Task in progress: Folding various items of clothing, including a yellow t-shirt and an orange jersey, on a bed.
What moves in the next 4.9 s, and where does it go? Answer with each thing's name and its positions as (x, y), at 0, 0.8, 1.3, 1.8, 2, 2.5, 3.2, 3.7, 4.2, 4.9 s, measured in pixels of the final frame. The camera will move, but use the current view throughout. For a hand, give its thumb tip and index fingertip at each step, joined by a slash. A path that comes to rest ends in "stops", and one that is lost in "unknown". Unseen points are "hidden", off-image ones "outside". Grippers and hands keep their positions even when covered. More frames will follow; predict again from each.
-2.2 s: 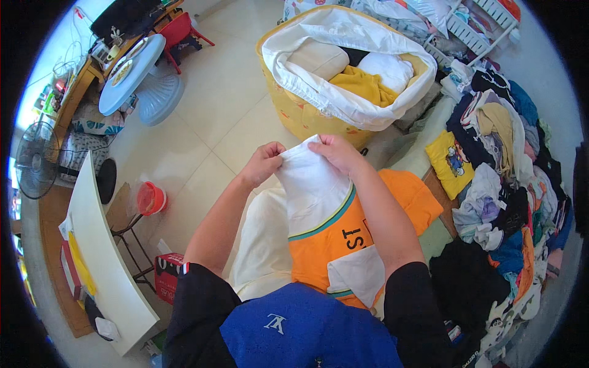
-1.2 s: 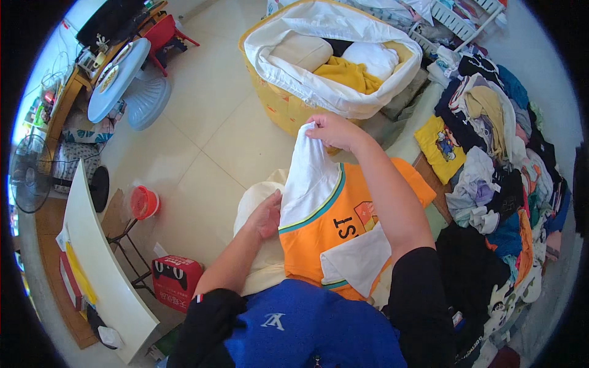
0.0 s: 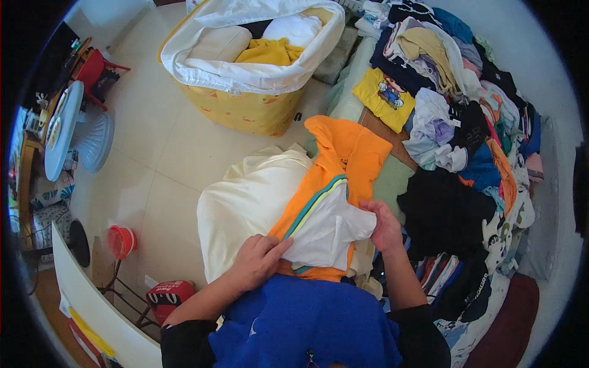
orange jersey with white sleeves: (331, 198) (328, 202) (330, 196) (324, 189) (326, 186) (335, 191) (334, 190) (336, 190) (333, 192) (338, 184)
left hand: (278, 261)/(291, 242) (270, 264)/(279, 239) (269, 264)/(280, 237) (326, 239)/(333, 228) (327, 240)/(332, 230) (330, 245)/(341, 227) (302, 220)/(295, 205) (295, 232)/(284, 225) (301, 227)/(290, 188) (334, 192)/(331, 190)
right hand: (377, 214)/(371, 210) (360, 240)/(356, 216) (365, 269)/(357, 260) (300, 131)/(309, 119) (315, 116)/(321, 115) (370, 130)/(370, 130) (350, 116)/(360, 116) (373, 99)/(371, 107) (358, 101)/(360, 110) (365, 113)/(370, 117)

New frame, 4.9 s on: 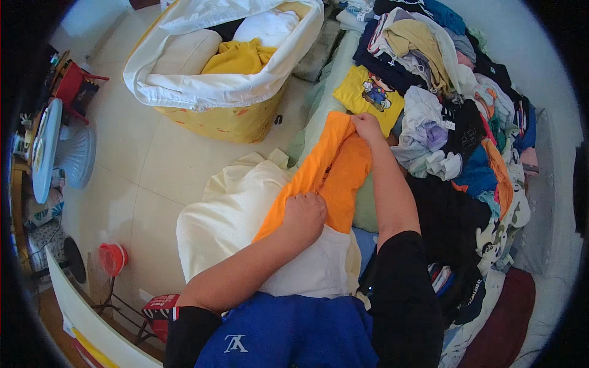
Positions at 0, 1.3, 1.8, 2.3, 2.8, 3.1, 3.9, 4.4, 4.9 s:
left hand: (315, 211)/(313, 209) (328, 224)/(312, 192) (332, 227)/(327, 199) (320, 208)/(319, 199) (323, 207)/(316, 199) (324, 211)/(317, 203) (327, 215)/(323, 207) stops
right hand: (351, 116)/(356, 120) (327, 125)/(332, 109) (344, 142)/(346, 127) (356, 138)/(358, 139) (354, 132)/(356, 130) (357, 129)/(358, 126) (354, 125)/(353, 124) (356, 132)/(358, 136) (357, 122)/(359, 125)

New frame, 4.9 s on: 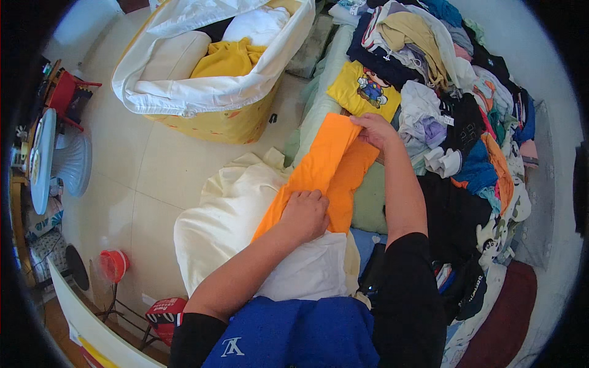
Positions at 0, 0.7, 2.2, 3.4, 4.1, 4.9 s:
orange jersey with white sleeves: (324, 194) (325, 193) (320, 186) (323, 192) (324, 190) (316, 208)
left hand: (325, 215)/(320, 208) (325, 218)/(321, 210) (328, 224)/(328, 191) (335, 262)/(347, 224) (351, 233)/(349, 206) (275, 235)/(259, 228)
right hand: (353, 119)/(355, 122) (340, 116)/(345, 122) (323, 131)/(329, 112) (378, 143)/(380, 152) (338, 152)/(347, 132) (343, 112)/(350, 117)

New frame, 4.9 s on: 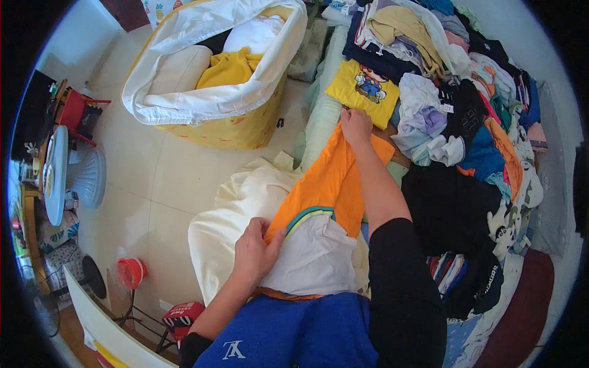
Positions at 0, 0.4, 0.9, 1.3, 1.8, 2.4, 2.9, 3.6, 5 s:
orange jersey with white sleeves: (322, 204) (324, 201) (326, 202) (321, 205) (322, 212) (326, 205) (329, 205) (319, 212) (314, 224)
left hand: (282, 231)/(267, 225) (278, 242)/(263, 250) (290, 239)/(271, 219) (327, 279)/(333, 249) (267, 271)/(264, 264) (333, 229)/(335, 223) (336, 233)/(336, 230) (207, 176)/(209, 179) (308, 291)/(304, 279)
right hand: (344, 110)/(351, 115) (350, 108)/(358, 118) (347, 113)/(357, 108) (330, 142)/(341, 123) (348, 221)/(353, 218) (344, 238)/(346, 234) (347, 234)/(350, 231) (349, 234)/(351, 229) (350, 252)/(347, 232)

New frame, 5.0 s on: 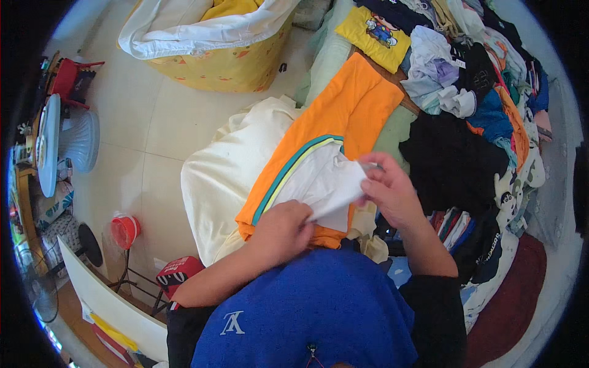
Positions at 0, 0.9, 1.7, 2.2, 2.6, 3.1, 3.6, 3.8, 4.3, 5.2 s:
orange jersey with white sleeves: (322, 152) (328, 148) (329, 146) (327, 143) (330, 141) (332, 143) (329, 145) (328, 146) (333, 151) (353, 122)
left hand: (312, 230)/(308, 217) (301, 200)/(306, 169) (307, 146)/(302, 136) (315, 205)/(320, 176) (315, 218)/(314, 180) (297, 194)/(310, 172) (277, 166)/(303, 153) (259, 184)/(293, 175) (273, 196)/(299, 172) (326, 129)/(329, 123)
right hand: (362, 183)/(358, 163) (362, 150)/(361, 151) (354, 164)/(349, 158) (344, 166)/(341, 144) (310, 184)/(304, 148) (345, 159)/(348, 135) (353, 209)/(344, 188) (353, 215)/(342, 196) (348, 231)/(339, 201) (367, 156)/(358, 147)

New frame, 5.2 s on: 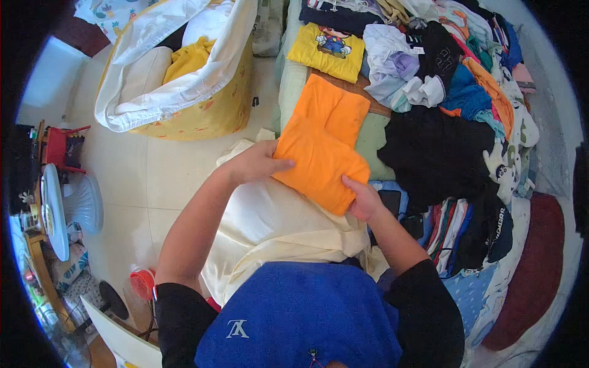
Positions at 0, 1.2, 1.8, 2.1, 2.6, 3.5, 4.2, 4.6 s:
orange jersey with white sleeves: (322, 147) (311, 149) (316, 137) (320, 118) (329, 113) (328, 121) stops
left hand: (295, 164)/(299, 156) (270, 186)/(277, 155) (283, 160)/(284, 144) (297, 113)/(296, 107) (299, 108)/(290, 106) (294, 143)/(288, 110) (293, 139)/(284, 111) (319, 138)/(307, 111)
right hand: (345, 175)/(336, 168) (337, 201)/(344, 169) (354, 185)/(350, 169) (357, 112)/(348, 111) (352, 118)/(354, 113) (348, 147)/(366, 131) (360, 129)/(375, 112) (323, 123)/(337, 103)

